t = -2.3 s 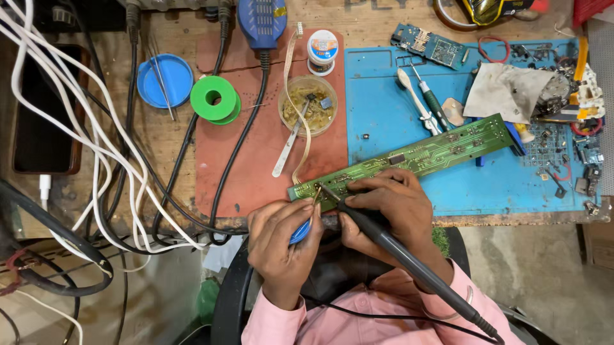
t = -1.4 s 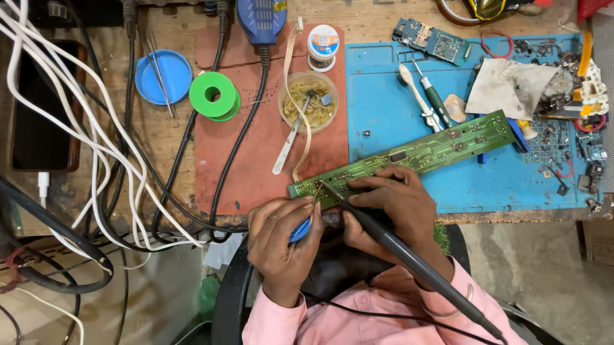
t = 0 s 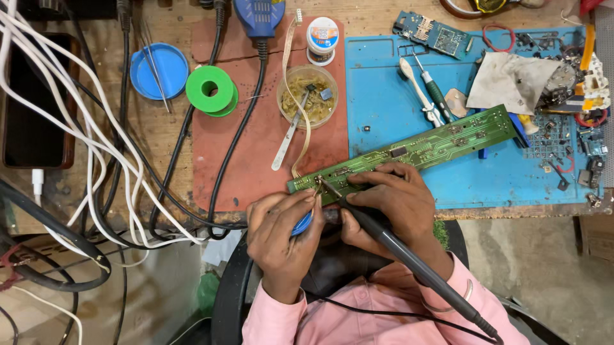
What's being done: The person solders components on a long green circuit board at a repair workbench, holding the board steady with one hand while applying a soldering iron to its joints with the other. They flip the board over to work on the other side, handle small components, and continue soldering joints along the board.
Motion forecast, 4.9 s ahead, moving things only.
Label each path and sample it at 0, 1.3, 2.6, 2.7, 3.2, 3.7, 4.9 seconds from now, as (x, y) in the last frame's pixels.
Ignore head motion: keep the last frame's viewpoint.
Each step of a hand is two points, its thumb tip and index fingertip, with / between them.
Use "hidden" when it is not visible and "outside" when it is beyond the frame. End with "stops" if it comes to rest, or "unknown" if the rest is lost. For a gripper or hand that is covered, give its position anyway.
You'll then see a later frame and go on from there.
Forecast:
black soldering iron: (411, 260) (401, 248) (385, 239) (387, 240) (380, 239) (374, 242) (362, 215)
small blue desoldering wick spool: (301, 223) (297, 211) (286, 205) (288, 205) (285, 201) (284, 202) (299, 181)
left hand: (317, 199)/(309, 200) (312, 188)/(302, 187) (301, 183)/(292, 182) (302, 183)/(294, 183) (299, 180)/(291, 179) (302, 182)/(292, 181) (311, 164)/(304, 160)
right hand: (342, 206)/(354, 197) (341, 195)/(353, 185) (325, 189)/(338, 180) (328, 188)/(340, 181) (327, 182)/(341, 175) (323, 185)/(333, 176) (326, 174)/(334, 164)

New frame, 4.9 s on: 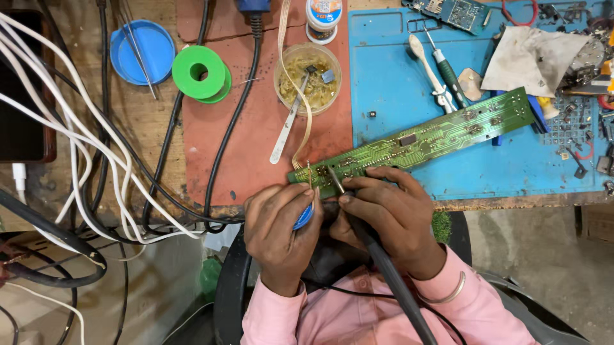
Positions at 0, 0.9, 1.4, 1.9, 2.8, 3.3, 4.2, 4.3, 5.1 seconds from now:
black soldering iron: (384, 264) (381, 261) (379, 261) (379, 261) (396, 273) (387, 275) (390, 277) (391, 278) (395, 275)
small blue desoldering wick spool: (303, 217) (304, 217) (300, 215) (300, 216) (294, 230) (285, 233) stops
left hand: (316, 193)/(308, 192) (316, 194)/(309, 193) (311, 192)/(303, 190) (312, 192)/(304, 190) (311, 205)/(302, 208) (302, 208)/(292, 212) (303, 209)/(292, 211) (303, 209)/(292, 210) (306, 205)/(295, 208)
right hand: (336, 208)/(346, 200) (334, 208)/(342, 200) (331, 207)/(340, 200) (331, 208)/(342, 201) (332, 214)/(348, 204) (319, 210)/(336, 201) (319, 210)/(337, 203) (321, 211)/(337, 205) (326, 208)/(343, 202)

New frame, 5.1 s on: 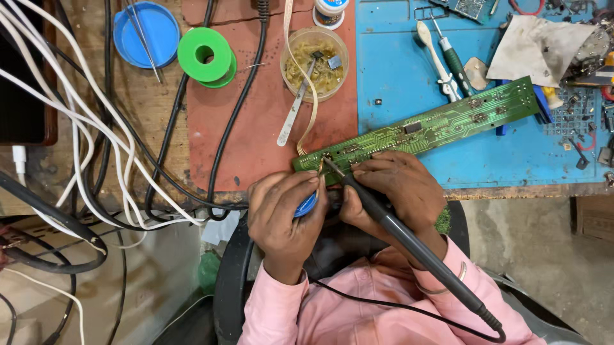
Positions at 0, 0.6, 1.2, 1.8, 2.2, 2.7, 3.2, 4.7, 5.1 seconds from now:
black soldering iron: (413, 243) (411, 235) (433, 236) (425, 234) (421, 234) (422, 234) (422, 233) (413, 228) (425, 236)
small blue desoldering wick spool: (305, 204) (307, 197) (319, 194) (317, 193) (320, 193) (320, 193) (321, 191) (315, 199) (309, 202)
left hand: (322, 180)/(313, 181) (322, 173)/(314, 174) (331, 166)/(324, 169) (333, 171)/(325, 171) (334, 173)/(328, 174) (334, 174)/(328, 173) (336, 172)/(328, 171) (330, 177)/(322, 175) (328, 177)/(317, 180)
right hand: (343, 181)/(361, 174) (345, 177)/(363, 168) (367, 178)/(383, 169) (359, 176)/(375, 166) (355, 173)/(370, 166) (352, 176)/(371, 167) (355, 174)/(371, 166) (352, 178)/(371, 169) (360, 180)/(376, 170)

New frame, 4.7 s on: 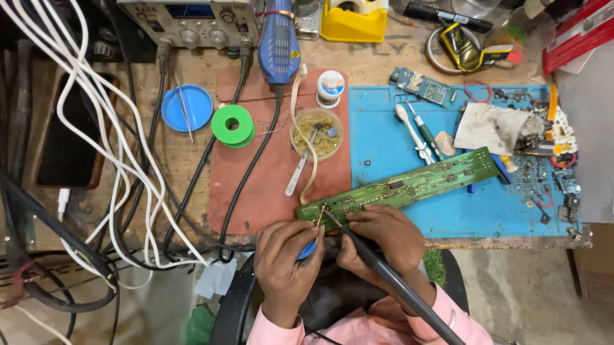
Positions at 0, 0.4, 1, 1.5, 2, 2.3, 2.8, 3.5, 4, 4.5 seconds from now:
long green circuit board with ribbon cable: (399, 189) (399, 189) (399, 189) (399, 189) (394, 199) (396, 199) (398, 205) (399, 210) (399, 212) (401, 215)
black soldering iron: (393, 279) (404, 287) (402, 288) (408, 290) (403, 257) (405, 245) (410, 247) (408, 250) (410, 252) (414, 255)
small blue desoldering wick spool: (306, 249) (302, 251) (300, 252) (268, 240) (262, 215) (265, 211) stops
left hand: (321, 231)/(314, 228) (319, 231)/(309, 233) (315, 230)/(306, 232) (286, 218)/(271, 213) (296, 233)/(283, 218) (294, 248)/(285, 238) (313, 221)/(302, 202) (323, 232)/(307, 197) (327, 233)/(323, 219) (329, 235)/(326, 224)
right hand: (339, 232)/(355, 225) (347, 234)/(360, 226) (343, 232)/(357, 226) (355, 237)/(373, 226) (361, 232)/(378, 205) (365, 244)/(373, 195) (365, 234)/(382, 204) (367, 242)/(385, 217) (369, 247)/(385, 222) (371, 250)/(386, 223)

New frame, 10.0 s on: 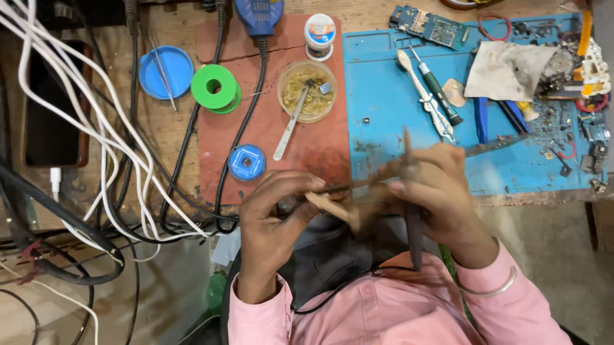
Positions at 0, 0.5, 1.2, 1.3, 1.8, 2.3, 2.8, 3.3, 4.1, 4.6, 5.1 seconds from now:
long green circuit board with ribbon cable: (403, 171) (411, 170) (404, 162) (400, 165) (396, 167) (401, 165) (399, 165) (401, 165) (400, 167) (408, 151) (407, 166)
black soldering iron: (412, 201) (415, 210) (395, 208) (391, 212) (388, 218) (388, 214) (386, 215) (386, 214) (384, 215) (404, 206) (427, 188)
left hand: (323, 202)/(317, 184) (296, 207)/(295, 175) (259, 196)/(274, 199) (290, 203)/(283, 193) (315, 193)/(312, 178) (315, 189)/(314, 175) (315, 189)/(315, 177) (319, 196)/(316, 179) (306, 217)/(316, 179) (283, 192)/(330, 177) (328, 186)/(346, 184)
right hand: (378, 195)/(395, 183) (394, 188)/(408, 194) (365, 184)/(385, 173) (359, 190)/(380, 176) (354, 201)/(373, 179) (353, 201)/(373, 178) (353, 199)/(370, 177) (355, 195)/(372, 178) (360, 198)/(368, 183) (393, 179)/(393, 178) (394, 163)/(395, 142)

